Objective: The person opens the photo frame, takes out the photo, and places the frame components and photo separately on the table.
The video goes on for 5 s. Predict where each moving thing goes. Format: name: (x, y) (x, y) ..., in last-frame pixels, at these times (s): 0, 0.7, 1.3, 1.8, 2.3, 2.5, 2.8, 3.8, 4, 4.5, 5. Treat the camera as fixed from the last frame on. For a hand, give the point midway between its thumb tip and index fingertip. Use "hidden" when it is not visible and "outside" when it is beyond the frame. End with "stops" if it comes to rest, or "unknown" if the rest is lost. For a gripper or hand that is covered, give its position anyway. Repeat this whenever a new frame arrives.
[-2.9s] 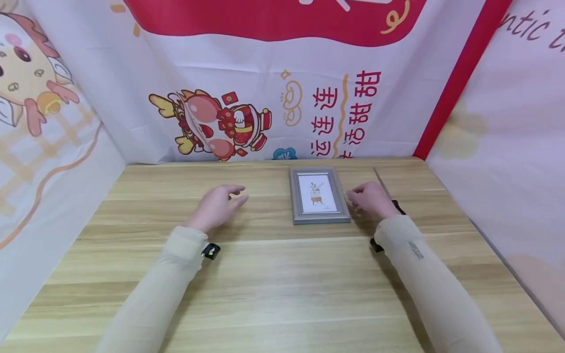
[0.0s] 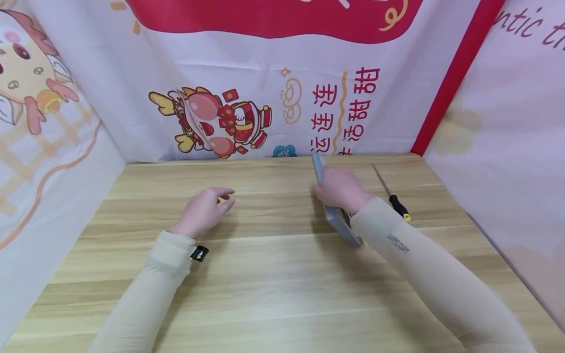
gray photo frame: (332, 203) (314, 200) (299, 206) stops
black and yellow screwdriver: (392, 196) (392, 196) (392, 196) (392, 196) (392, 196) (392, 196) (392, 196) (401, 178) (395, 166) (355, 178) (341, 189)
left hand: (232, 197) (221, 193) (221, 195) (223, 198) (238, 206) (248, 210) (263, 211) (273, 218) stops
right hand: (317, 185) (283, 202) (268, 207) (278, 193) (351, 169) (370, 174) (385, 193) (393, 195) (384, 183) (345, 201) (337, 208)

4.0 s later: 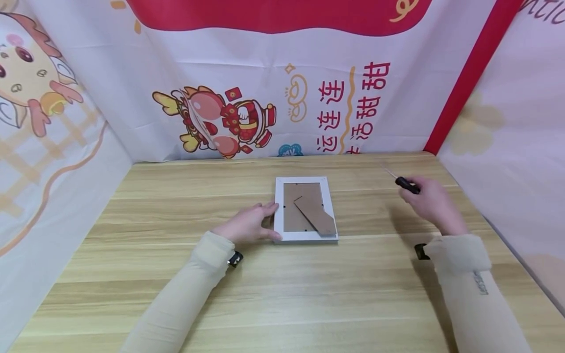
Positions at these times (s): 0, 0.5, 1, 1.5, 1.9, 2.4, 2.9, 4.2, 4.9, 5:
black and yellow screwdriver: (398, 180) (352, 200) (342, 209) (341, 210) (335, 206) (321, 187) (334, 192) (325, 187) (299, 184) (295, 184)
right hand: (393, 185) (351, 204) (343, 211) (341, 213) (335, 210) (325, 196) (333, 199) (322, 196) (301, 179) (297, 178)

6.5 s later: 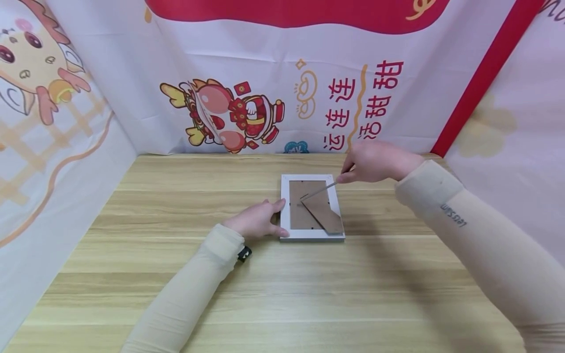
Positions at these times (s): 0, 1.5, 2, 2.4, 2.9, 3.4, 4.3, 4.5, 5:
black and yellow screwdriver: (337, 181) (294, 181) (293, 181) (309, 178) (308, 181) (298, 181) (289, 185) (294, 179) (292, 179)
right hand: (336, 185) (292, 174) (291, 172) (307, 170) (309, 177) (294, 173) (283, 167) (290, 171) (287, 169)

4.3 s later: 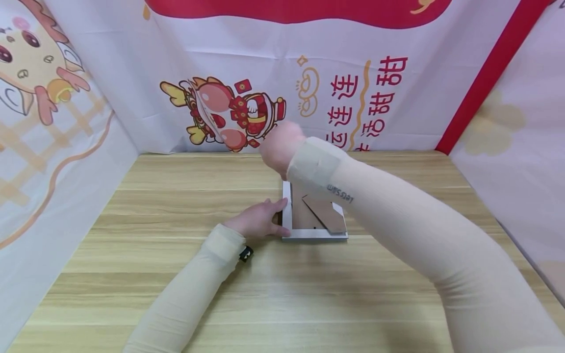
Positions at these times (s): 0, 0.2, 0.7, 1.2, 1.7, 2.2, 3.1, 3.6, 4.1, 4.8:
black and yellow screwdriver: (290, 185) (295, 179) (294, 179) (315, 174) (375, 154) (406, 197) (406, 217) (412, 216) stops
left hand: (286, 215) (286, 215) (286, 216) (286, 215) (285, 215) (285, 215) (285, 215) (284, 213) (274, 183) (282, 185)
right hand: (285, 167) (292, 170) (289, 169) (315, 166) (366, 161) (397, 201) (397, 219) (397, 213) (359, 224) (332, 231)

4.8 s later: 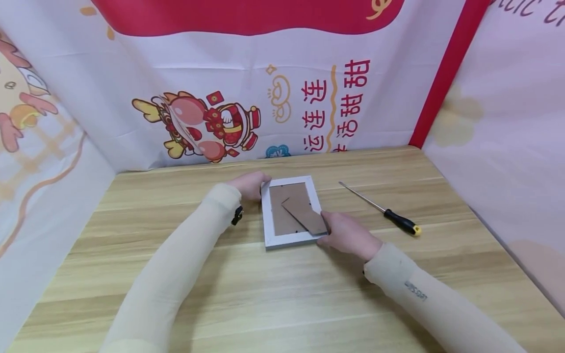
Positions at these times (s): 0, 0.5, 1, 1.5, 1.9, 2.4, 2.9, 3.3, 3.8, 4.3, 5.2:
gray photo frame: (294, 210) (287, 217) (289, 214) (299, 228) stops
black and yellow screwdriver: (385, 211) (385, 211) (385, 211) (385, 211) (385, 211) (385, 211) (384, 213) (391, 204) (379, 181) (327, 214) (317, 224)
left hand: (263, 192) (248, 207) (241, 223) (257, 260) (257, 260) (255, 234) stops
right hand: (314, 232) (316, 223) (326, 200) (319, 199) (318, 199) (368, 195) (387, 216) (395, 206) (383, 182) (336, 215) (325, 225)

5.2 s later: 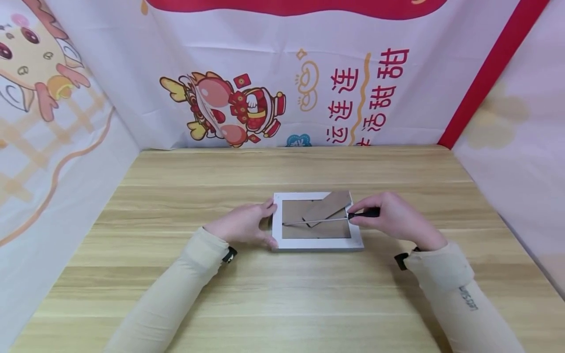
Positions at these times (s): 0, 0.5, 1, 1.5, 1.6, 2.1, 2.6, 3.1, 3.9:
black and yellow screwdriver: (344, 218) (325, 206) (278, 200) (270, 205) (272, 201) (311, 209) (317, 217) (277, 205) (263, 208)
right hand: (346, 219) (334, 214) (300, 198) (276, 193) (288, 193) (338, 219) (340, 228) (306, 204) (273, 192)

